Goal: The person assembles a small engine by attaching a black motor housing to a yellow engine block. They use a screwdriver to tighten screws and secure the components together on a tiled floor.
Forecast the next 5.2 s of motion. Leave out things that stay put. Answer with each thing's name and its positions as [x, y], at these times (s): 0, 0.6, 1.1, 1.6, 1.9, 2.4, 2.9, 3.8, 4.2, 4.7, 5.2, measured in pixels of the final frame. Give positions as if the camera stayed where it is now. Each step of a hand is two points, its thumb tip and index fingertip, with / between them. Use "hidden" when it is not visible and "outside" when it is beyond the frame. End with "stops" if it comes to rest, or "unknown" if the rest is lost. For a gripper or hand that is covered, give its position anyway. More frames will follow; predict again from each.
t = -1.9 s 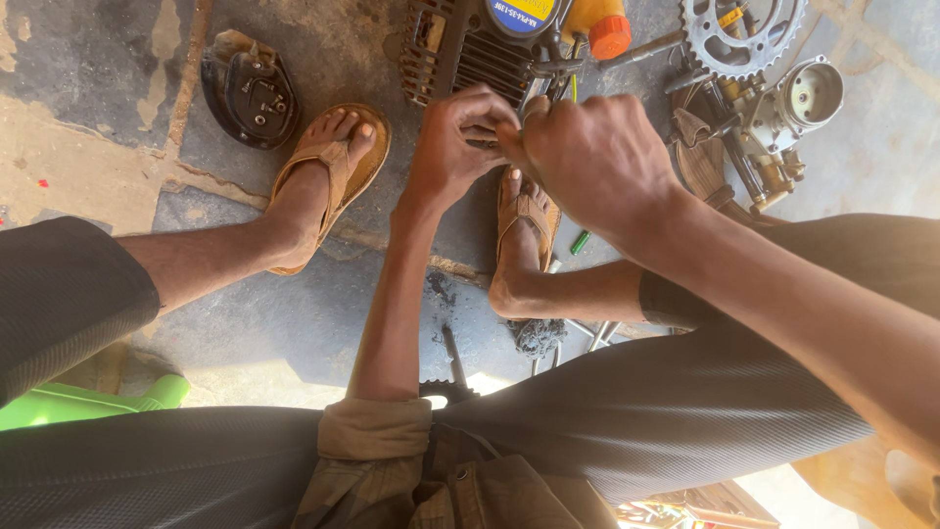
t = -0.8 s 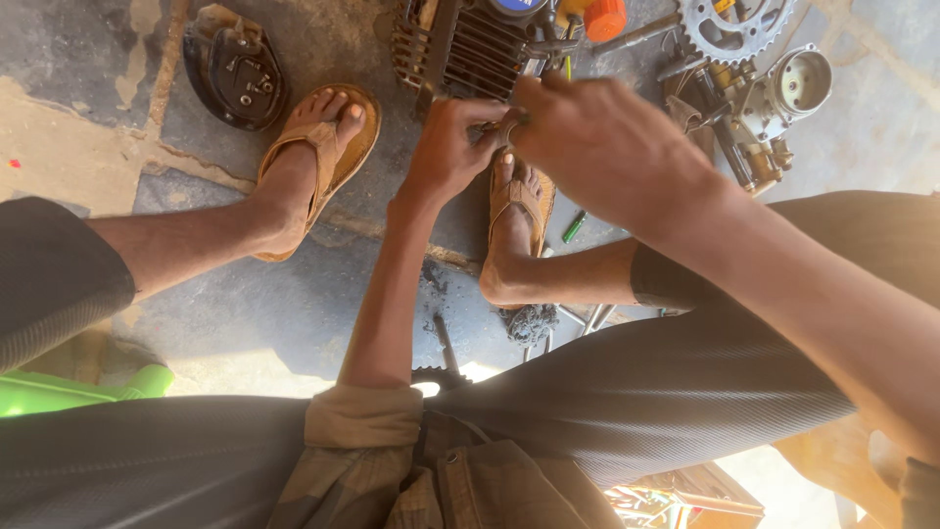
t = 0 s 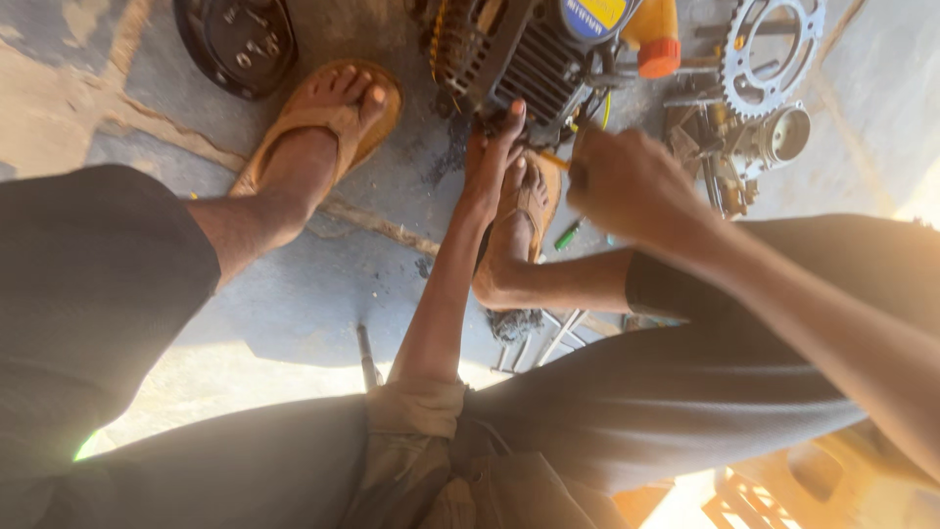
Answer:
screwdriver with yellow shaft and green handle: [564, 165] [573, 159] [572, 154] [580, 162] [583, 159] [582, 159] [571, 147] [572, 160] [569, 150] [582, 166] [552, 149]
left hand: [521, 106]/[514, 111] [523, 110]/[514, 135] [526, 110]/[511, 123] [526, 109]/[512, 119] [524, 113]/[512, 126] [527, 114]/[513, 123] [525, 110]/[511, 126] [527, 114]/[513, 130] [534, 105]/[515, 126] [527, 104]/[509, 118] [526, 109]/[513, 133]
right hand: [576, 178]/[590, 166] [585, 169]/[595, 168] [614, 183]/[619, 169] [600, 167]/[605, 160] [593, 163]/[619, 175] [608, 175]/[623, 167] [607, 162]/[626, 166] [581, 166]/[606, 166] [605, 183]/[608, 166] [573, 190]/[586, 132] [576, 177]/[591, 159]

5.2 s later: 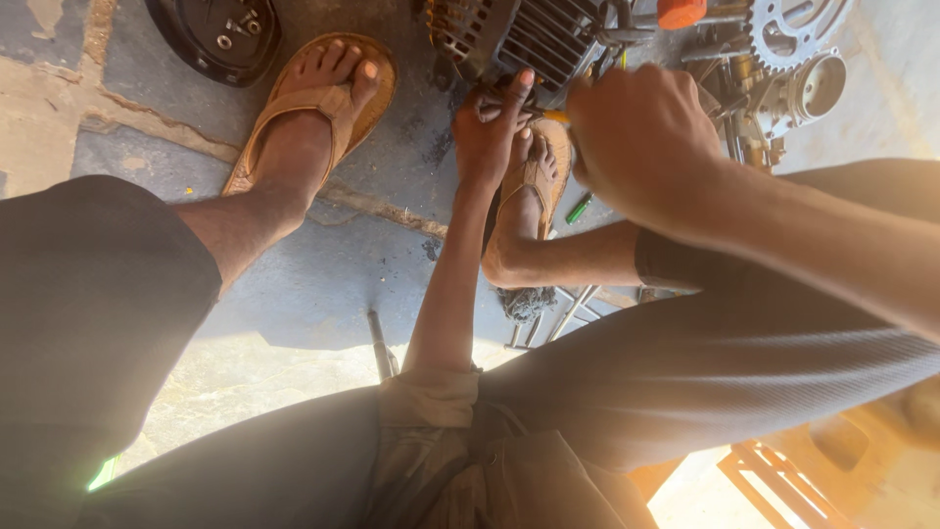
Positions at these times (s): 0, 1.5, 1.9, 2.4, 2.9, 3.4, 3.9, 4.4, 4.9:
screwdriver with yellow shaft and green handle: [561, 119] [547, 118] [574, 128] [588, 137] [575, 90] [538, 68] [531, 64] [529, 91] [535, 105]
left hand: [532, 76]/[519, 101] [540, 73]/[524, 105] [537, 83]/[521, 110] [538, 61]/[524, 95] [443, 42]/[440, 39] [456, 62]/[449, 47] [443, 66]/[460, 43] [445, 62]/[460, 45] [445, 51]/[460, 34]
right hand: [587, 149]/[603, 128] [602, 159]/[601, 135] [616, 170]/[612, 151] [595, 128]/[598, 158] [598, 99]/[600, 88] [567, 80]/[574, 75] [589, 91]/[560, 74] [591, 131]/[555, 121] [602, 147]/[553, 128]

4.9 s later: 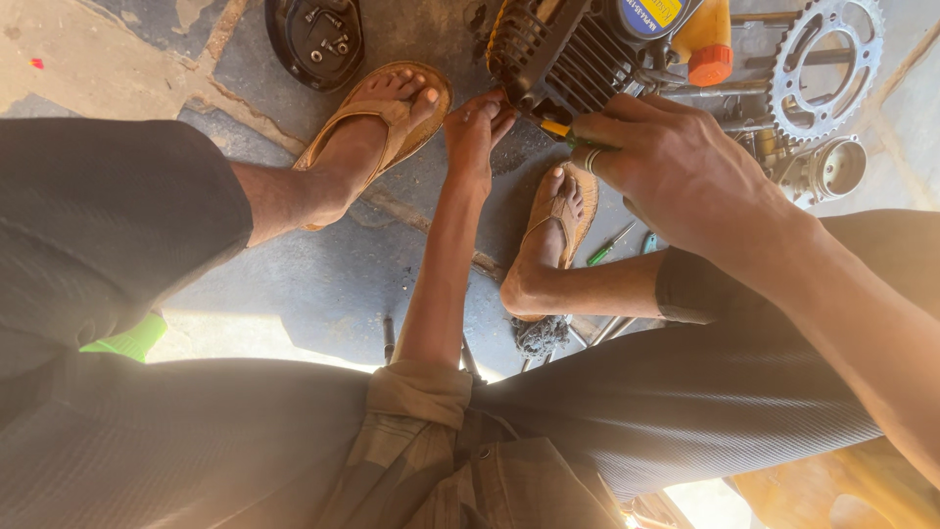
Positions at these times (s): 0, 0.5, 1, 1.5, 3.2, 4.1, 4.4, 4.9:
screwdriver with yellow shaft and green handle: [568, 134] [568, 113] [568, 105] [569, 102] [572, 111] [568, 103] [562, 111] [553, 105]
left hand: [494, 99]/[510, 87] [503, 97]/[509, 84] [503, 96]/[510, 83] [501, 95]/[508, 82] [550, 90]/[549, 90] [529, 88]/[547, 75] [552, 94]/[553, 80] [540, 99]/[544, 82]
right hand: [625, 178]/[582, 155] [637, 156]/[585, 128] [637, 148]/[585, 117] [635, 144]/[586, 115] [580, 92]/[607, 62] [592, 123]/[608, 100] [555, 84]/[613, 88] [551, 107]/[584, 113]

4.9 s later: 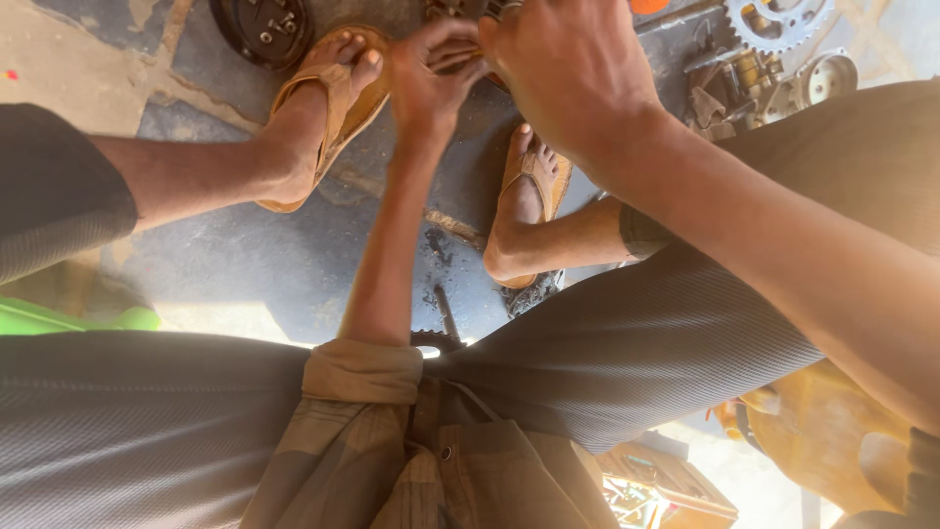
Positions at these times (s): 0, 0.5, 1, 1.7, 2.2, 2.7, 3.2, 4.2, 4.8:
screwdriver with yellow shaft and green handle: [492, 46] [482, 40] [508, 52] [499, 57] [494, 59] [484, 31] [453, 11] [465, 28] [472, 72]
left hand: [495, 53]/[495, 34] [471, 46]/[485, 39] [489, 41]/[500, 35] [483, 53]/[502, 34] [480, 59]/[489, 62] [497, 83]/[499, 83] [491, 72]/[494, 71] [526, 101]/[494, 83] [521, 113]/[479, 98]
right hand: [490, 46]/[528, 49] [534, 38]/[538, 33] [496, 46]/[514, 16] [531, 70]/[535, 58] [554, 115]/[561, 115] [594, 85]/[587, 71] [561, 72]/[549, 46] [561, 103]/[561, 82] [489, 117]/[455, 69]

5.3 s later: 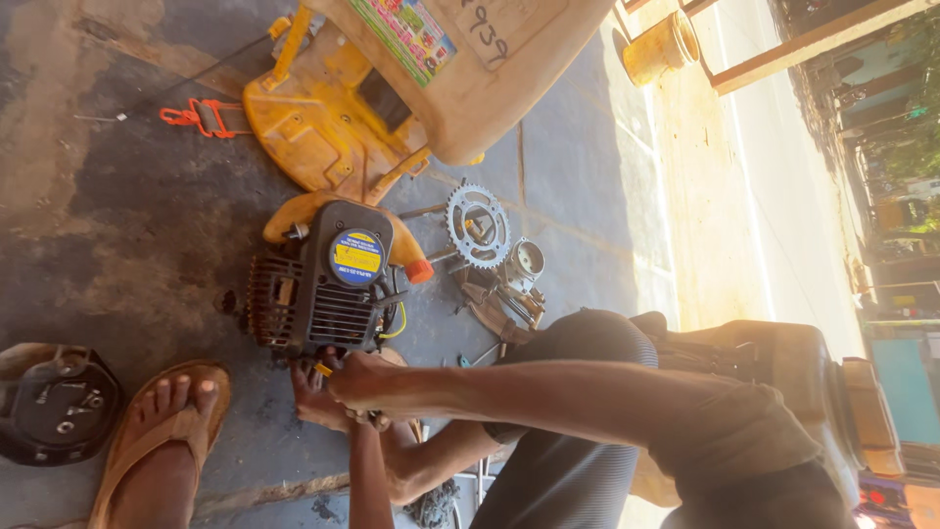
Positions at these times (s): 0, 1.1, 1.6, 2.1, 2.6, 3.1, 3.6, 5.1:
screwdriver with yellow shaft and green handle: [326, 370] [322, 365] [355, 338] [427, 379] [461, 398] [455, 404] stops
small black and yellow engine: [331, 279] [331, 279] [331, 279] [337, 261] [331, 270] [345, 278] [291, 218] [293, 268]
left hand: [329, 337]/[288, 339] [339, 339]/[300, 335] [327, 304]/[294, 304] [233, 268]/[202, 245] [207, 222]/[202, 230] [219, 259]/[240, 273] [189, 262]/[162, 230] [218, 346]/[151, 367]
right hand: [342, 393]/[352, 401] [359, 391]/[364, 385] [388, 335]/[378, 324] [557, 410]/[554, 397] [432, 397]/[435, 388] [413, 263]/[389, 270] [370, 203]/[330, 207] [321, 288]/[325, 251]

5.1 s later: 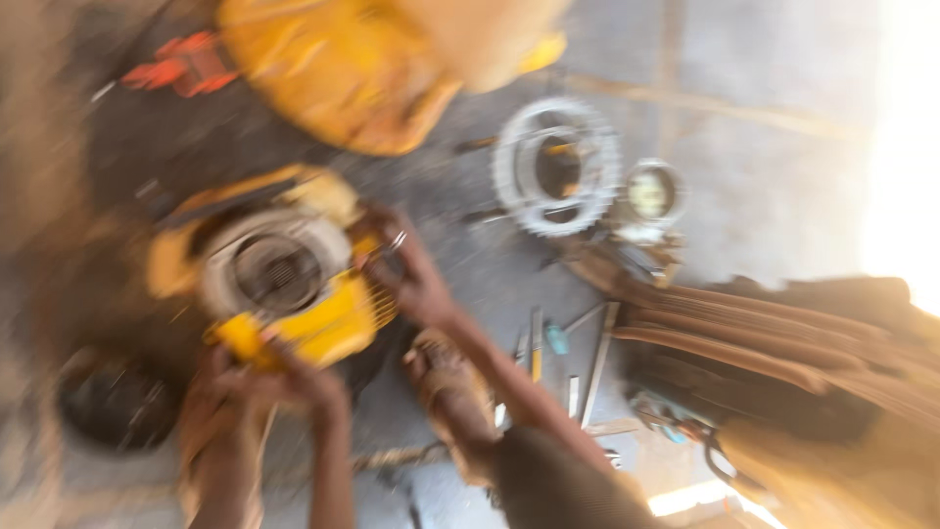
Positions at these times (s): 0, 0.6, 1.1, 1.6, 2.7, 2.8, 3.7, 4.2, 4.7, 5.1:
small black and yellow engine: [279, 276] [277, 265] [282, 306] stops
metal and brass pump assembly: [643, 220] [636, 220] [659, 225] [538, 328] [128, 320] [145, 337] [282, 200] [300, 219] [297, 206] [306, 198]
left hand: [269, 327]/[223, 343] [237, 308]/[188, 321] [178, 309]/[146, 311] [326, 132]/[337, 130] [136, 476]/[134, 405] [164, 512]/[125, 426] [204, 316]/[230, 235] [215, 303]/[238, 244] [220, 308]/[246, 241] [225, 315]/[256, 230]
right hand: [360, 262]/[361, 215] [600, 226]/[633, 149] [634, 253]/[691, 223] [546, 373]/[544, 296] [472, 165]/[380, 133] [429, 181]/[342, 174] [458, 213]/[456, 169] [466, 230]/[480, 158] [466, 202]/[475, 125] [465, 203]/[486, 123]

